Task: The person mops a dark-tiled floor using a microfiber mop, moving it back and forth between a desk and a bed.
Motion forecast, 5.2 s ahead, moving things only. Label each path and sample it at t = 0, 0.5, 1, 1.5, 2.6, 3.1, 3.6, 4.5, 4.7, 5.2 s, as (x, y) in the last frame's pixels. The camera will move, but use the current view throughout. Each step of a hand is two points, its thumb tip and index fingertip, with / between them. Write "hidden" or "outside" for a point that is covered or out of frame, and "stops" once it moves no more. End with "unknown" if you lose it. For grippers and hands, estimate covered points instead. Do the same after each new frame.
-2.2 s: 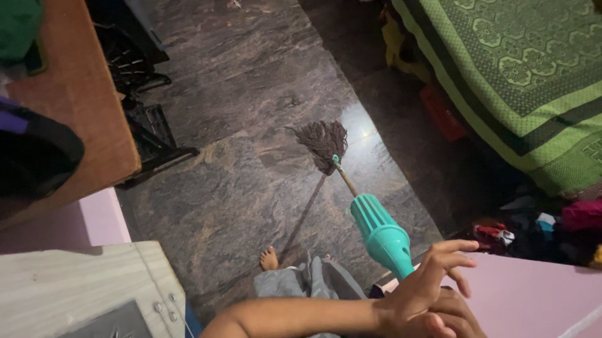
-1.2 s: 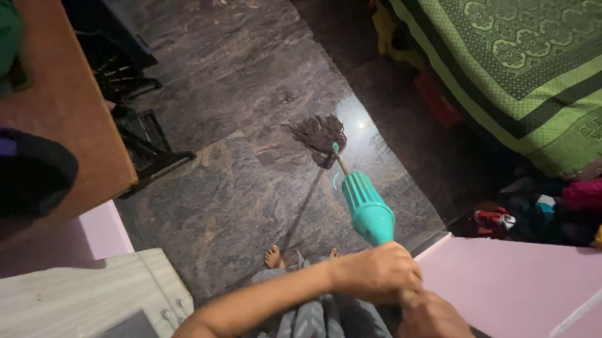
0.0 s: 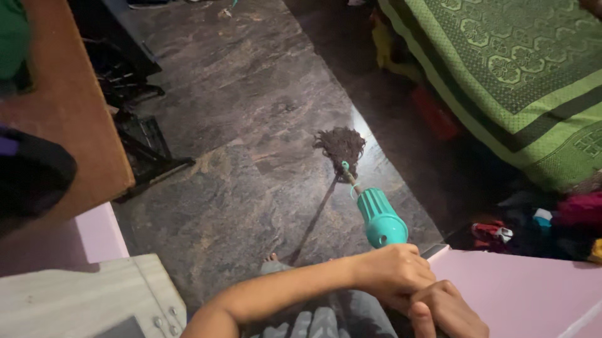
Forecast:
string mop with teal wringer: (381, 218) (379, 169) (372, 85) (380, 137) (394, 172) (385, 100) (406, 210) (399, 119) (402, 89) (388, 122)
left hand: (417, 310)/(417, 292) (402, 250)/(403, 241) (395, 134)/(400, 130) (390, 198)/(393, 193) (419, 260)/(424, 251) (398, 158)/(403, 153) (425, 302)/(440, 296) (401, 182)/(402, 178) (412, 140)/(418, 135) (389, 178)/(390, 173)
right hand: (414, 295)/(418, 307) (403, 239)/(399, 250) (384, 117)/(387, 116) (383, 194)/(385, 191) (436, 253)/(432, 260) (390, 149)/(393, 149) (436, 298)/(438, 298) (400, 160)/(400, 169) (406, 120)/(406, 128) (374, 167)/(379, 170)

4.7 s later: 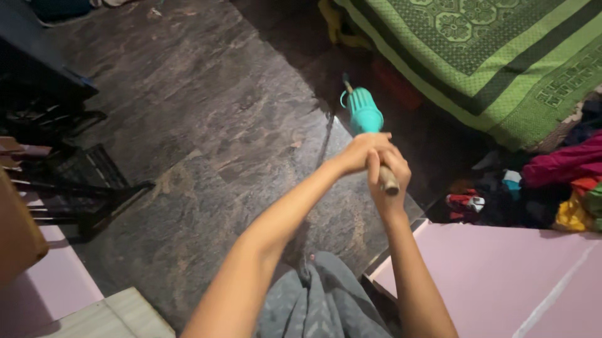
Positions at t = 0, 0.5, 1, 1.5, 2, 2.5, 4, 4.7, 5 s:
string mop with teal wringer: (364, 111) (355, 150) (351, 288) (348, 263) (340, 128) (359, 189) (370, 136) (394, 320) outside
left hand: (385, 161)/(391, 154) (366, 206)/(367, 199) outside outside (356, 187)/(359, 185) (383, 261)/(387, 253) (380, 198)/(382, 192) outside outside
right hand: (372, 154)/(373, 163) (344, 215)/(350, 217) outside outside (340, 195)/(346, 196) (376, 272)/(377, 271) (364, 201)/(368, 206) outside outside

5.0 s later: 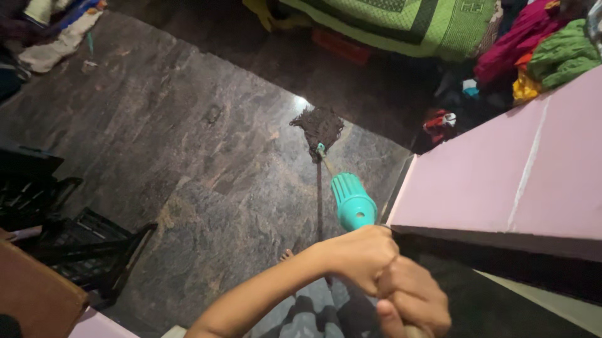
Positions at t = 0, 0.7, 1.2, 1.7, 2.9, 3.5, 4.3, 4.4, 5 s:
string mop with teal wringer: (353, 200) (334, 66) (370, 106) (373, 160) (371, 100) (401, 183) (417, 121) (413, 105) (384, 79)
left hand: (382, 290)/(375, 272) (355, 128)/(357, 122) (396, 180)/(399, 171) (412, 254)/(406, 237) (398, 167)/(403, 158) (470, 282)/(488, 274) (466, 201)/(489, 184) (451, 181)/(474, 166) (392, 139)/(394, 133)
right hand: (373, 299)/(384, 302) (338, 119)/(342, 123) (388, 170)/(389, 163) (406, 234)/(420, 245) (393, 156)/(392, 154) (473, 237)/(474, 242) (501, 179)/(490, 191) (481, 160)/(469, 174) (382, 129)/(382, 128)

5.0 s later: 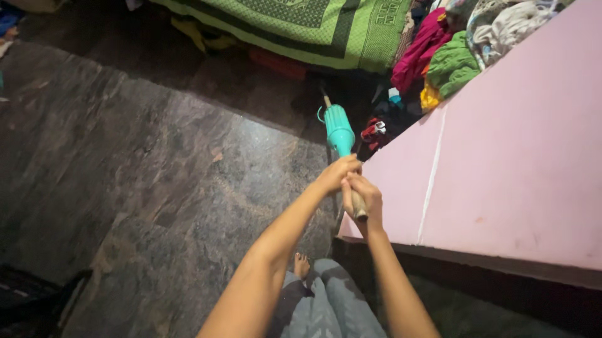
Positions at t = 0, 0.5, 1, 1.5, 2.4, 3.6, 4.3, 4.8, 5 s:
string mop with teal wringer: (339, 129) (382, 213) (375, 214) (375, 130) (368, 156) (374, 145) (369, 156) (356, 222) (347, 217)
left hand: (357, 181)/(357, 175) (426, 295)/(444, 278) (394, 296)/(406, 281) (396, 204)/(400, 190) (382, 227)/(384, 216) (395, 218)/(396, 205) (397, 226)/(401, 218) (415, 309)/(418, 292) (384, 308)/(390, 286)
right hand: (346, 185)/(346, 183) (436, 292)/(432, 285) (397, 330)/(407, 332) (394, 197)/(392, 207) (363, 217)/(365, 230) (385, 215)/(386, 224) (408, 224)/(396, 230) outside outside

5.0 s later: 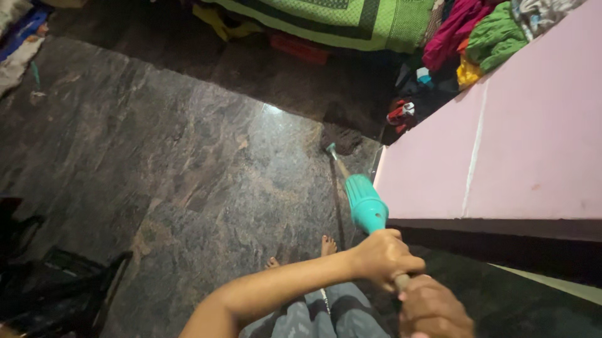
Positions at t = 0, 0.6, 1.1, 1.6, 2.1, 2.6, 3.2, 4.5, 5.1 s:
string mop with teal wringer: (366, 203) (353, 110) (352, 146) (363, 221) (349, 194) (303, 112) (320, 184) (304, 205) (329, 289)
left hand: (403, 293)/(409, 271) (373, 170)/(369, 164) (385, 212)/(384, 206) (438, 310)/(441, 296) (416, 276)/(427, 259) (344, 156)/(344, 151) (360, 227)/(359, 220) (365, 228)/(360, 226) (423, 321)/(418, 319)
right hand: (405, 331)/(414, 324) (363, 173)/(361, 174) (391, 220)/(383, 226) (474, 324)/(471, 325) (448, 297)/(451, 297) (335, 160)/(332, 162) (358, 243)/(355, 245) (358, 270)/(350, 267) outside

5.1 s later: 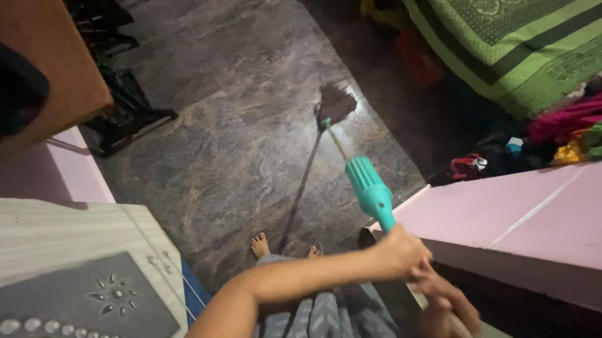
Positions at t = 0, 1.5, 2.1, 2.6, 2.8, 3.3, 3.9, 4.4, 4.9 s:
string mop with teal wringer: (369, 188) (322, 111) (324, 177) (305, 122) (293, 99) (304, 115) (306, 184) (261, 140) (214, 114)
left hand: (419, 267)/(416, 264) (365, 163)/(358, 153) (409, 236)/(401, 225) (364, 156)/(360, 156) (346, 131)/(341, 129) (375, 143)/(360, 122) (414, 211)/(395, 204) (339, 160)/(331, 159) (275, 147)/(270, 144)
right hand: (457, 304)/(437, 290) (349, 162)/(351, 166) (440, 253)/(435, 253) (365, 164)/(373, 175) (340, 135)/(337, 136) (374, 143)/(367, 152) (427, 227)/(438, 240) (356, 168)/(349, 179) (261, 159)/(263, 162)

